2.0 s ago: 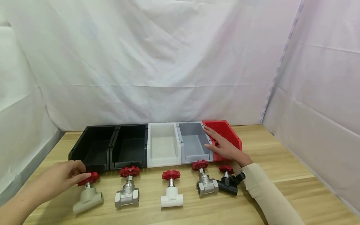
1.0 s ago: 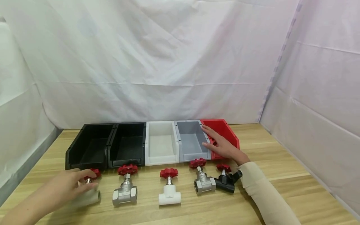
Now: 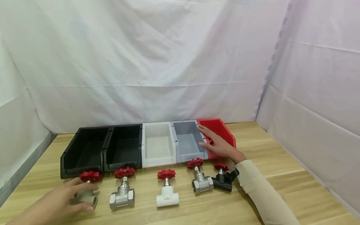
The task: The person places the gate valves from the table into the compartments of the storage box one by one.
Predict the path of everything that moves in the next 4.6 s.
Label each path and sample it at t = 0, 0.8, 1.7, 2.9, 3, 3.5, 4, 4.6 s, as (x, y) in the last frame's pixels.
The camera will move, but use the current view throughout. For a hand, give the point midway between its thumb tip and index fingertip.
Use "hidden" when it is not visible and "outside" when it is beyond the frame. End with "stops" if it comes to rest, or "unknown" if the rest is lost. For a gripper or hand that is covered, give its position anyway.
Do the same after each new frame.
beige plastic valve with red handwheel: (85, 193) (85, 193) (86, 192) (87, 179) (86, 176) (84, 169) (86, 157) (89, 146)
left hand: (94, 201) (92, 203) (90, 205) (89, 192) (89, 190) (85, 182) (88, 169) (92, 156)

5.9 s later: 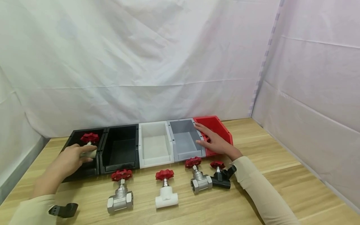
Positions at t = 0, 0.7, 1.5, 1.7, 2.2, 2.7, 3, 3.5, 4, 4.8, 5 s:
left hand: (89, 155) (93, 156) (91, 157) (92, 158) (91, 156) (94, 151) (98, 157) (108, 167) (111, 172) (122, 185) (123, 188)

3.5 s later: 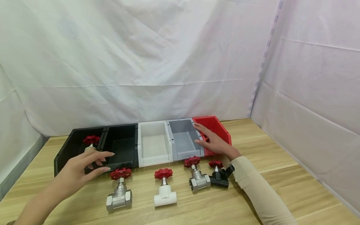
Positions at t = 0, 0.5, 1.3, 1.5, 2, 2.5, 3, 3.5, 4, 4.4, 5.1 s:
left hand: (108, 165) (110, 170) (121, 183) (122, 186) (123, 192) (124, 196) (126, 202) (127, 202) (128, 202) stops

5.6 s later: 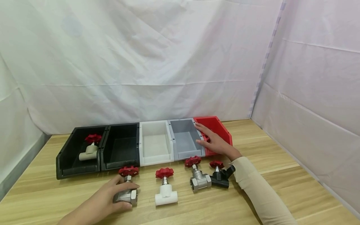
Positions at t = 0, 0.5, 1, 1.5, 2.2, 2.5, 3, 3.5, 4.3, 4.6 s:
steel valve with red handwheel: (128, 187) (128, 187) (130, 187) (131, 184) (126, 169) (126, 163) (125, 156) (124, 151) (125, 143) (125, 144)
left hand: (136, 198) (137, 199) (139, 199) (139, 193) (133, 179) (133, 172) (131, 164) (131, 157) (131, 149) (132, 150)

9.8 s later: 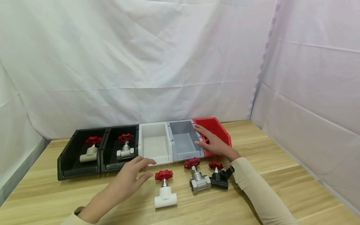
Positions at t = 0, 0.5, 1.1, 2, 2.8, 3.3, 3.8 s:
left hand: (154, 171) (168, 187) (173, 193) (173, 201) (175, 205) (174, 205) (173, 203)

